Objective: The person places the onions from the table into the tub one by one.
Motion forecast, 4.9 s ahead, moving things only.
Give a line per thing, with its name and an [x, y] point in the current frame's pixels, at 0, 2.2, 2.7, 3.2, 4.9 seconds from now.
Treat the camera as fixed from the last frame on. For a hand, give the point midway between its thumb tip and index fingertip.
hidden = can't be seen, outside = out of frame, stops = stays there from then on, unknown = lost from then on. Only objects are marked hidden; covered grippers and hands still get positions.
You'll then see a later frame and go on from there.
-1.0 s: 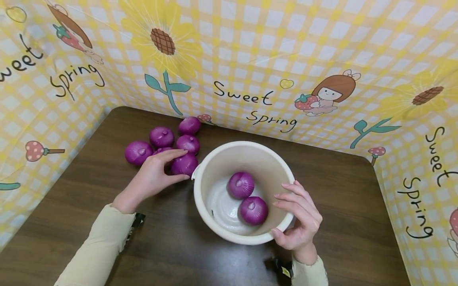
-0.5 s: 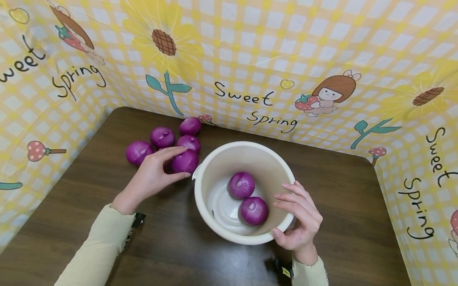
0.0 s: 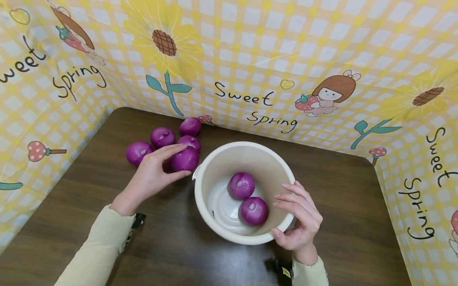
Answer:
purple onion: [185, 160] [188, 150] [189, 150] [191, 151] [204, 156]
left hand: [182, 159] [183, 153] [184, 153] [186, 155] [197, 160]

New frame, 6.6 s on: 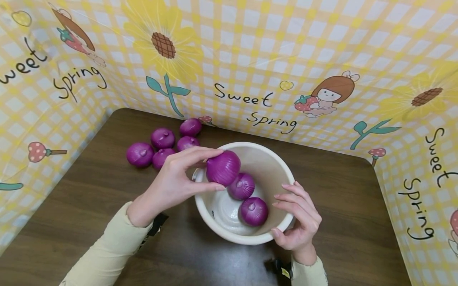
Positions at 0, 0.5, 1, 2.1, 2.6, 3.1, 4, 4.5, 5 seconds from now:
purple onion: [223, 168] [225, 171] [225, 173] [226, 217] stops
left hand: [215, 172] [217, 174] [219, 176] [214, 167] [209, 163] [204, 159] [184, 144] [178, 141] [174, 141]

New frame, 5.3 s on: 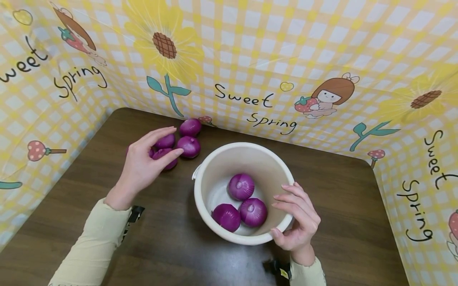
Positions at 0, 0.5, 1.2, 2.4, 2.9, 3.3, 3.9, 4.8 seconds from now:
left hand: [173, 141] [168, 141] [164, 144] [164, 150] [164, 152] [165, 156] [166, 159] [167, 159]

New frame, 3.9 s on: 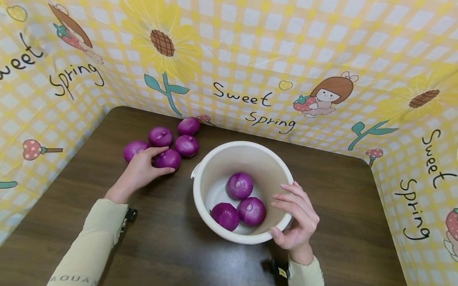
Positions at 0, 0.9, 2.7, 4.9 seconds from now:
purple onion: [168, 161] [168, 161] [168, 152] [179, 145]
left hand: [165, 158] [165, 158] [164, 151] [174, 146]

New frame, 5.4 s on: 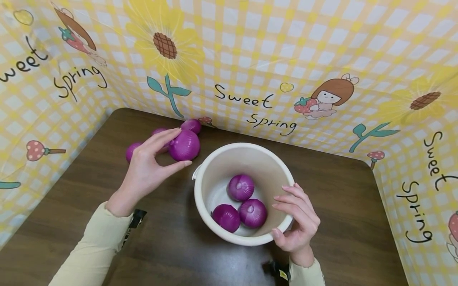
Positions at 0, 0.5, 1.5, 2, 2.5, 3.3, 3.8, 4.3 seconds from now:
purple onion: [184, 146] [188, 147] [198, 149] [200, 149] [203, 149] [209, 156] [216, 161] [219, 166]
left hand: [179, 148] [182, 150] [191, 154] [192, 155] [195, 156] [202, 161] [209, 166] [212, 170]

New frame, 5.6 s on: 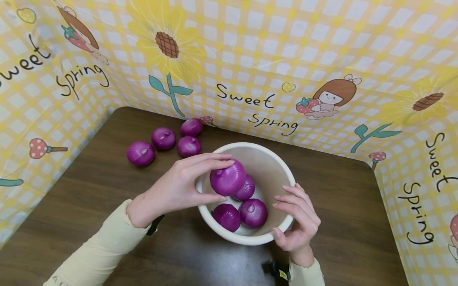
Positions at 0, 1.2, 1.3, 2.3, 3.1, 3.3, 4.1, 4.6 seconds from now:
purple onion: [228, 177] [222, 191] stops
left hand: [220, 183] [222, 183] [221, 182] [216, 174] [212, 166] [210, 165] [203, 161] [193, 155]

